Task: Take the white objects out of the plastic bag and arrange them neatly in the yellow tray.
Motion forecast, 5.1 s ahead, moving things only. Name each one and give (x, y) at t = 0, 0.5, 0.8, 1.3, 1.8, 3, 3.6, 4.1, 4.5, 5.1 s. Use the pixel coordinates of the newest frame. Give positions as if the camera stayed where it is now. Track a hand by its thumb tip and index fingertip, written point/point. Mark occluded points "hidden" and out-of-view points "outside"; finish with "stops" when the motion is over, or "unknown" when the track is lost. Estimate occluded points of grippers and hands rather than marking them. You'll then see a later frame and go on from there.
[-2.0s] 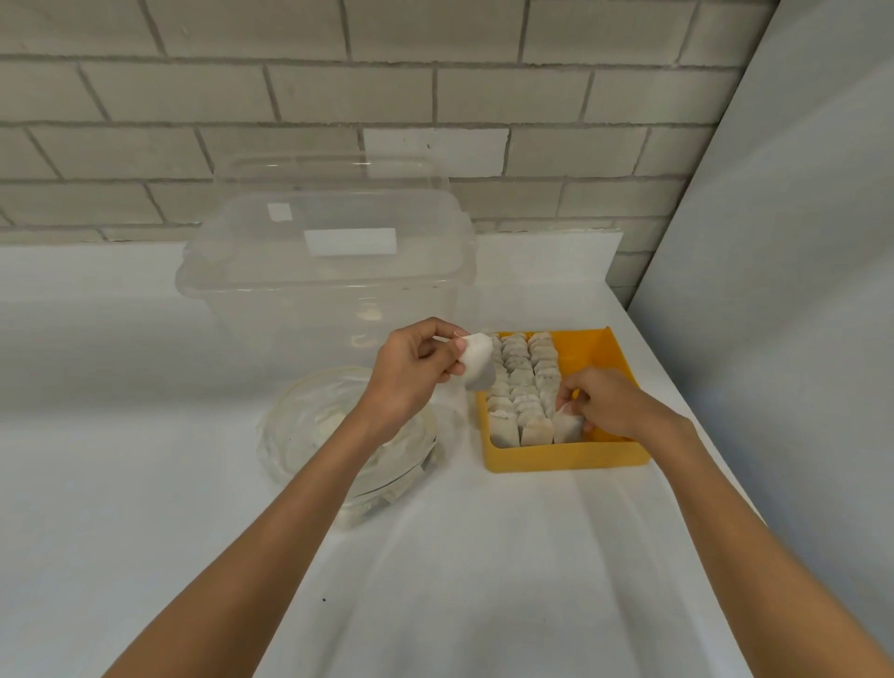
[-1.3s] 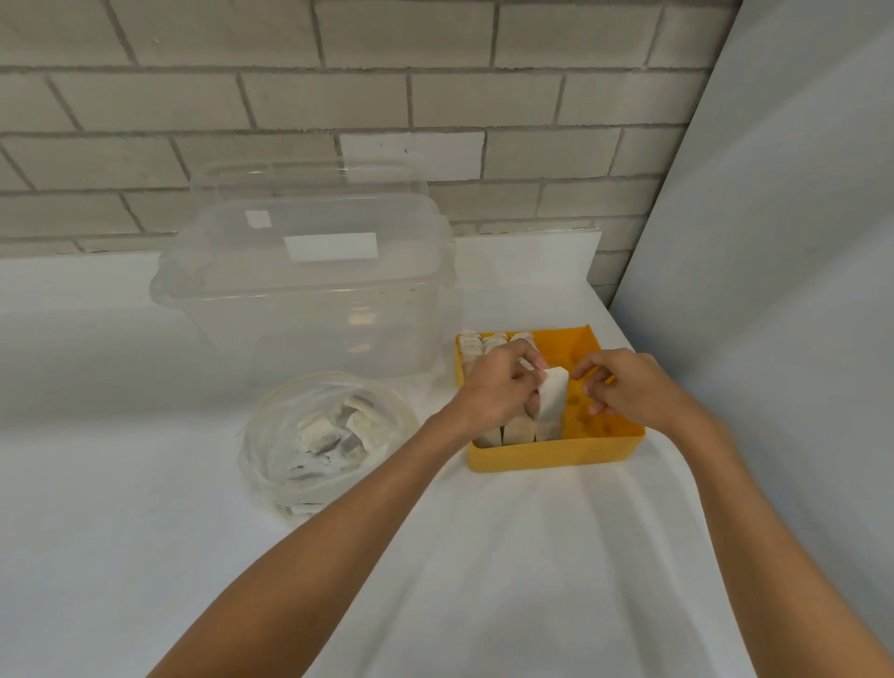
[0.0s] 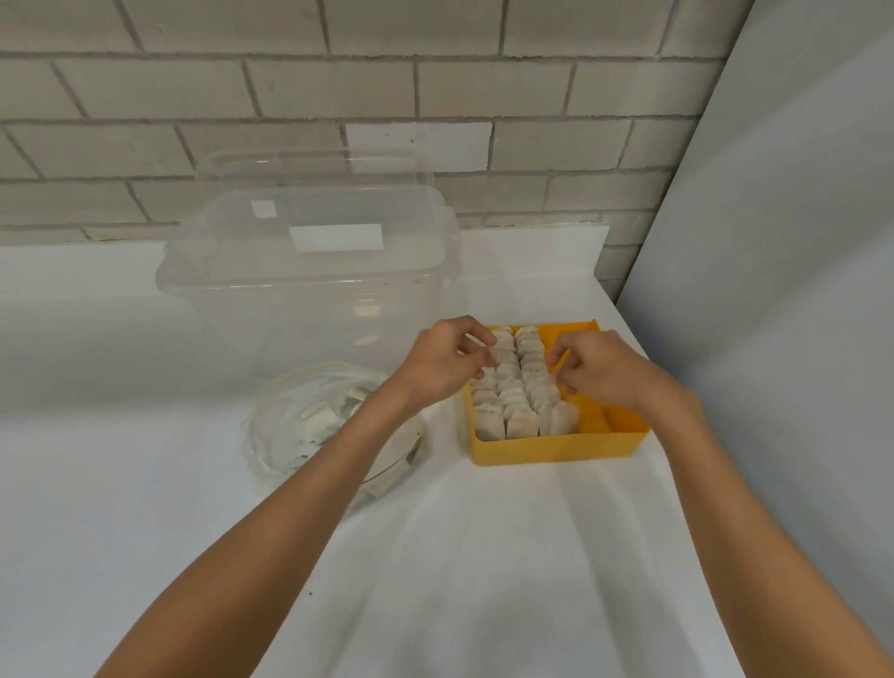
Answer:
clear plastic bag: (337, 433) (337, 433) (332, 451) (341, 445) stops
white sachet: hidden hidden hidden hidden hidden (353, 391) (449, 314) (563, 311) (553, 345) (549, 344)
white sachet: hidden hidden hidden hidden hidden (311, 409) (401, 329) (463, 344) (464, 348) (475, 349)
left hand: (489, 351)/(493, 346) (337, 414)/(351, 418) (335, 463)/(340, 452) (328, 472)/(330, 410) (344, 448)/(344, 443) (324, 403)/(322, 394) (410, 323)/(409, 316) (461, 339)/(459, 334) (462, 343)/(461, 340) (472, 343)/(474, 343)
right hand: (558, 371)/(549, 369) (372, 400)/(354, 412) (371, 444)/(360, 428) (372, 467)/(359, 401) (377, 459)/(350, 416) (358, 402)/(364, 403) (448, 318)/(446, 340) (575, 308)/(575, 302) (561, 355)/(562, 351) (560, 348)/(555, 354)

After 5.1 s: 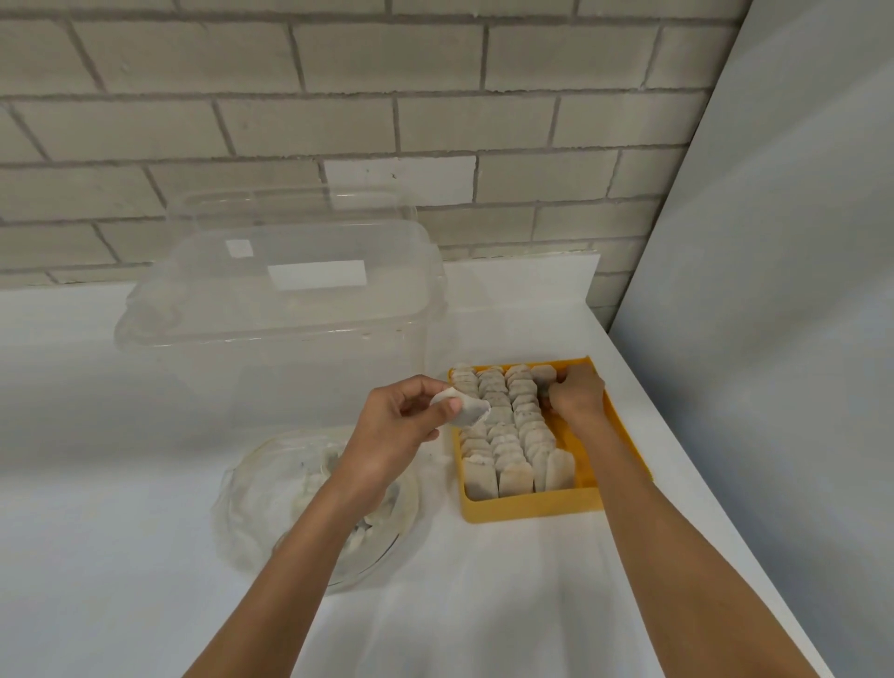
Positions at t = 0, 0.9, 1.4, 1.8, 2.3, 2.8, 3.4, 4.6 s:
white sachet: (462, 408) (555, 357) (548, 394) (545, 389) (542, 391) stops
white sachet: hidden hidden hidden hidden hidden hidden (353, 453) (359, 432)
left hand: (460, 397)/(462, 396) (542, 389)/(533, 362) (486, 396)/(487, 367) (474, 400)/(478, 373) (384, 413)/(393, 406) (312, 510)/(329, 503) (327, 459)/(335, 450) (340, 454)/(361, 443)
right hand: (554, 388)/(550, 393) (566, 334)/(551, 328) (551, 373)/(551, 374) (554, 367)/(551, 360) (459, 361)/(454, 356) (330, 529)/(337, 482) (372, 454)/(363, 428) (368, 444)/(346, 407)

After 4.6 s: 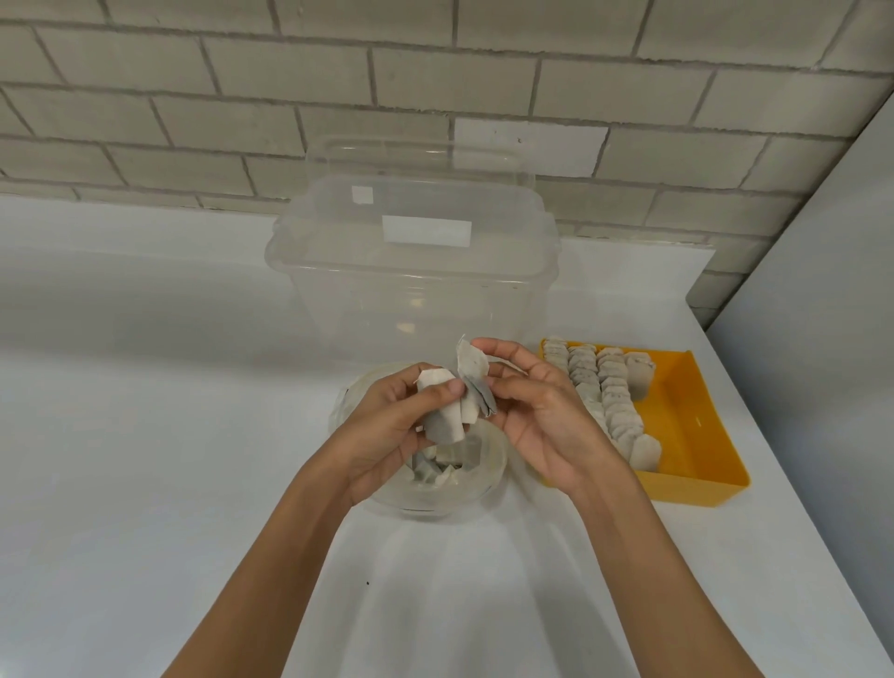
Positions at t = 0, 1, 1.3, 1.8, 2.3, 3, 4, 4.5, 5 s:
white sachet: (475, 372) (475, 400) (468, 374) (509, 370) (667, 357) (639, 382) (656, 386) (669, 389) hidden
white sachet: (440, 405) (426, 418) (447, 422) (467, 378) (516, 390) (528, 395) (593, 380) (663, 348) (661, 395)
white sachet: hidden hidden hidden hidden (559, 377) (572, 381) (641, 359) (754, 357) (758, 378)
left hand: (459, 387)/(469, 384) (444, 395)/(440, 385) (468, 399)/(464, 387) (503, 363)/(493, 346) (551, 376)/(545, 361) (563, 378)/(555, 365) (599, 363)/(590, 354) (672, 322)/(674, 324) (665, 373)/(671, 370)
right hand: (480, 385)/(467, 346) (477, 371)/(485, 365) (483, 356)/(499, 362) (505, 351)/(499, 350) (685, 348)/(675, 346) (657, 381)/(662, 361) (629, 350)/(620, 359) (746, 348)/(740, 351) (748, 369)/(747, 372)

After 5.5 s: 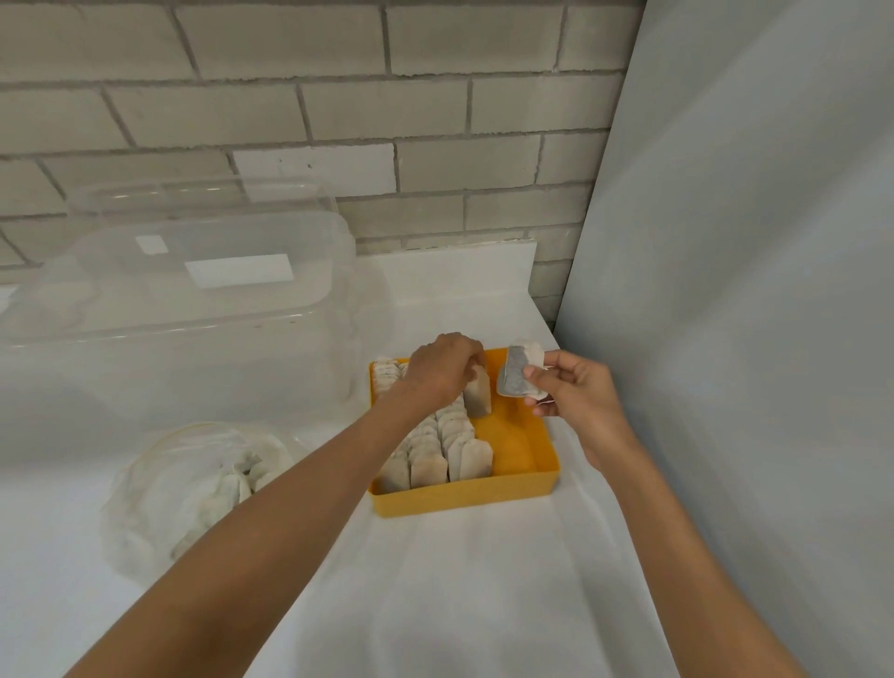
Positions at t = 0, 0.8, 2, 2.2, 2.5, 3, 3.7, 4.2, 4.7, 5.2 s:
white sachet: (521, 372) (492, 351) (479, 400) (479, 400) hidden hidden hidden hidden hidden hidden
white sachet: hidden (523, 378) (528, 380) (517, 364) (488, 392) (479, 408) (464, 414) stops
white sachet: hidden hidden hidden hidden hidden hidden hidden hidden (201, 494) (108, 480)
left hand: (469, 359)/(483, 358) (485, 323)/(490, 320) (497, 345)/(500, 356) (489, 337)/(496, 357) (438, 343)/(450, 354) (416, 367)/(428, 376) (327, 403)/(344, 406) (196, 531)/(211, 520) (166, 491)/(181, 482) (105, 457)/(116, 450)
right hand: (525, 366)/(527, 357) (521, 365)/(521, 356) (539, 371)/(536, 358) (519, 348)/(512, 350) (492, 371)/(483, 370) (491, 398)/(481, 394) (398, 386)/(392, 382) (263, 485)/(266, 472) (217, 505)/(213, 507) (265, 470)/(246, 481)

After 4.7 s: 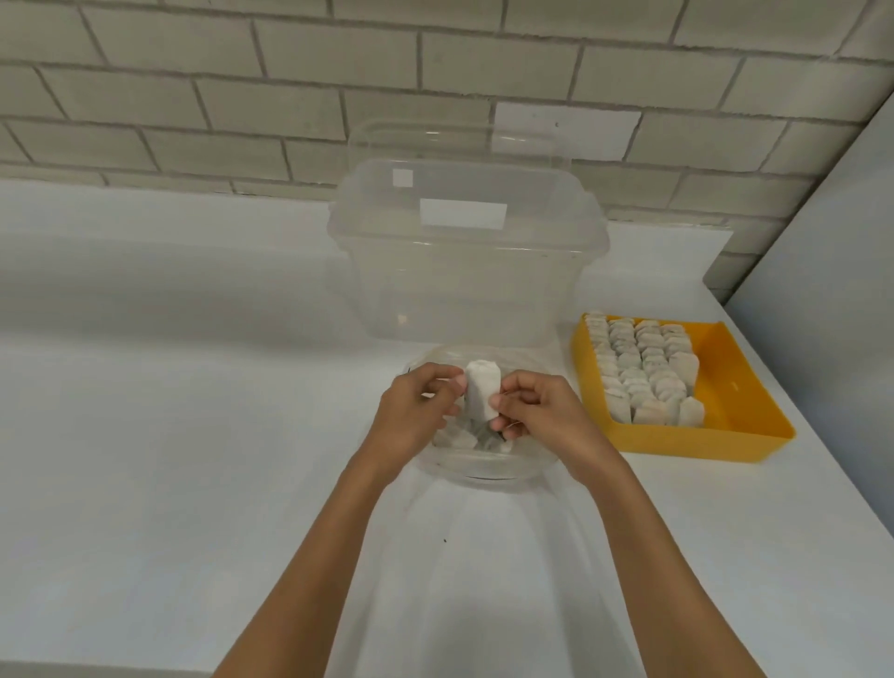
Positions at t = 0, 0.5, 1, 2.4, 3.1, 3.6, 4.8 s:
white sachet: (482, 387) (439, 355) (435, 354) (713, 316) (681, 324) (689, 330) (693, 388)
white sachet: hidden (489, 400) (466, 380) (744, 319) (700, 372) (691, 375) hidden
left hand: (463, 377)/(465, 375) (440, 336)/(448, 333) (433, 333)/(439, 327) (748, 303)/(737, 305) (695, 304)/(691, 308) (687, 326)/(682, 317) (694, 374)/(693, 368)
right hand: (490, 400)/(489, 401) (509, 384)/(490, 390) (480, 387)/(483, 384) (768, 292)/(740, 300) (718, 354)/(703, 356) (706, 367)/(707, 360) (749, 356)/(729, 345)

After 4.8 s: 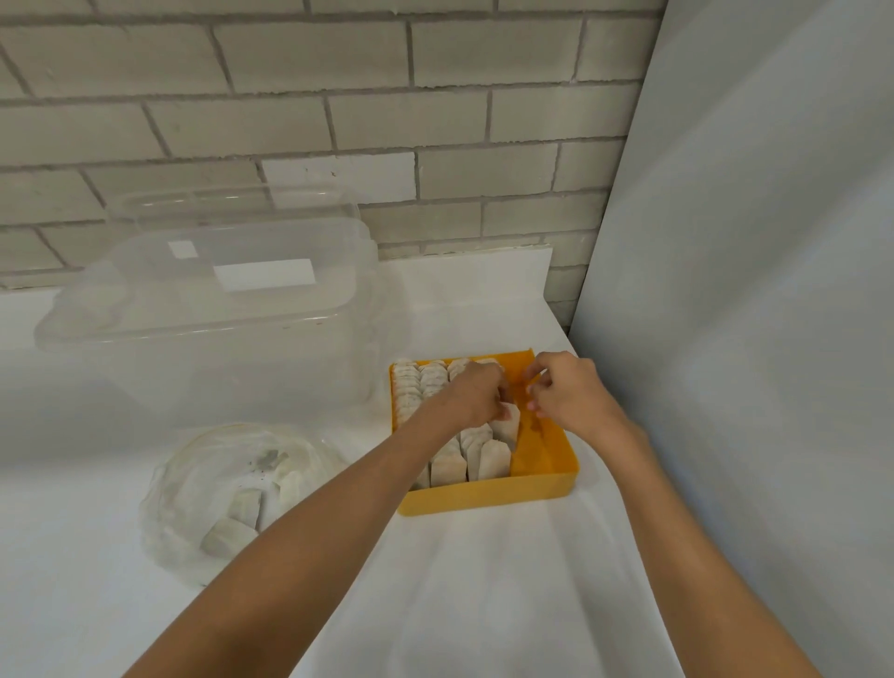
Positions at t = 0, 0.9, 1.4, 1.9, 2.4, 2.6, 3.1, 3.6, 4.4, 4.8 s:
white sachet: hidden hidden hidden hidden hidden hidden (195, 513) (193, 487) (126, 497) (155, 455)
white sachet: hidden hidden hidden hidden hidden hidden hidden hidden (231, 516) (228, 455)
left hand: (502, 409)/(506, 402) (493, 449)/(490, 431) (475, 449)/(466, 443) (457, 441)/(450, 420) (226, 520)/(245, 517) (226, 552)/(235, 508) (207, 521)/(205, 521) (170, 476)/(196, 464) (120, 484)/(123, 476) (154, 440)/(156, 431)
right hand: (537, 387)/(523, 377) (513, 411)/(507, 414) (518, 409)/(506, 388) (503, 394)/(485, 377) (266, 489)/(244, 494) (280, 514)/(272, 486) (244, 511)/(229, 489) (204, 484)/(209, 476) (237, 510)/(233, 515) (245, 448)/(228, 444)

